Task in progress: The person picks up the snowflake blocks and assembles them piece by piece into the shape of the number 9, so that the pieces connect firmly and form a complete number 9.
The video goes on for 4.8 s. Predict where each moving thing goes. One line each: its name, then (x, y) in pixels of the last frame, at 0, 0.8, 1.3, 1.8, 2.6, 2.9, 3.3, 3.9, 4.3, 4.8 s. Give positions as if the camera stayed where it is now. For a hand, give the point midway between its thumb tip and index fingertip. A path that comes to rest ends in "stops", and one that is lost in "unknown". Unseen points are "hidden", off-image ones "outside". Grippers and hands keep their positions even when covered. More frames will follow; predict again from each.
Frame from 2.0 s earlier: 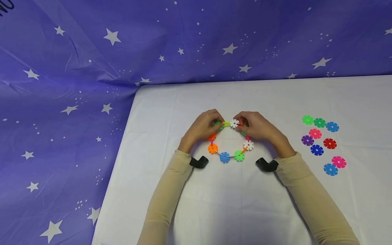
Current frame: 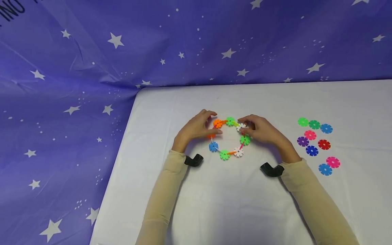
left hand: (218, 125) (224, 124) (221, 124) (213, 132) (214, 131) (215, 130) (218, 124) (223, 122) (224, 123) (229, 126)
right hand: (239, 126) (242, 125) (237, 131) (236, 131) (236, 131) (237, 131) (257, 122) (304, 121) stops

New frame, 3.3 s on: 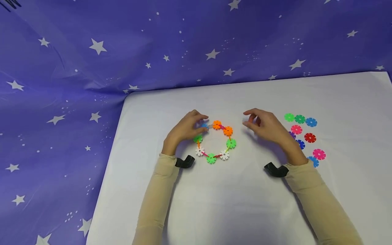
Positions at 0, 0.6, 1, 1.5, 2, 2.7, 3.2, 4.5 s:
light green snowflake block: (289, 117) (289, 117) (290, 117) (288, 118) (254, 122) (231, 122) stops
left hand: (207, 124) (213, 122) (213, 123) (218, 126) (221, 126) (224, 128) stops
right hand: (245, 120) (290, 116) (291, 117) (291, 116) (258, 121) (233, 120) (233, 121) (229, 123)

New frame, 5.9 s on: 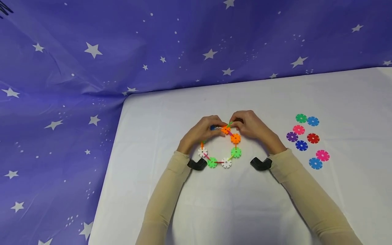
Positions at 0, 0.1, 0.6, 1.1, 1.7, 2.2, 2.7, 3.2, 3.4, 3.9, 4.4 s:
multicolored ring of snowflake blocks: (219, 146) (218, 146) (220, 145) (219, 142) (218, 142) (218, 142) (215, 140) stops
left hand: (226, 131) (225, 130) (219, 129) (215, 127) (220, 126) (219, 125) (218, 124) (215, 122) (216, 121) (236, 128) (234, 126)
right hand: (230, 125) (230, 125) (232, 126) (236, 125) (226, 128) (225, 126) (224, 127) (237, 119) (268, 116) (308, 117) (304, 118)

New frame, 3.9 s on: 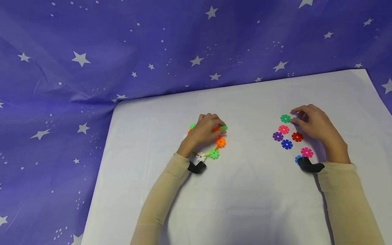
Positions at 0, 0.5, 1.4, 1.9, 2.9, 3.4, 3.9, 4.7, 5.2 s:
teal green snowflake block: (285, 118) (285, 120) (230, 127) (231, 128) (230, 129) (229, 129) (227, 126) (229, 130) (229, 130)
light blue snowflake block: (296, 121) (296, 121) (296, 121) (296, 121) (296, 121) (296, 121) (296, 121) (256, 120) (239, 128)
right hand: (291, 117) (287, 118) (233, 124) (233, 125) (231, 127) (232, 125) (296, 118) (260, 121) (241, 129)

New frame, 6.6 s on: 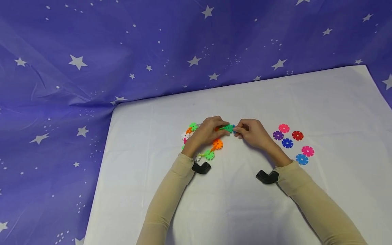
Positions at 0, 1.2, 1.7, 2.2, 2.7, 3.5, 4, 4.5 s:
right hand: (235, 129) (238, 129) (239, 129) (237, 129) (237, 130) (284, 124) (285, 128) (280, 123)

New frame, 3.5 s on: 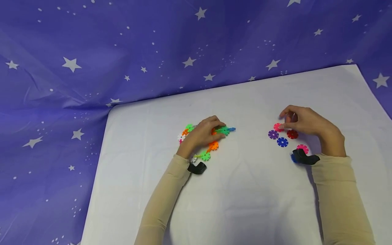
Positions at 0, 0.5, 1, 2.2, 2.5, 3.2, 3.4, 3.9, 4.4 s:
light blue snowflake block: (232, 129) (232, 129) (232, 129) (232, 129) (233, 129) (231, 128) (231, 128) (225, 125) (227, 126)
coral pink snowflake block: (279, 127) (278, 127) (274, 123) (239, 129) (239, 128) (237, 129) (237, 127) (231, 124) (234, 126)
right hand: (279, 123) (280, 127) (275, 123) (239, 127) (238, 129) (236, 127) (236, 126) (287, 124) (292, 133)

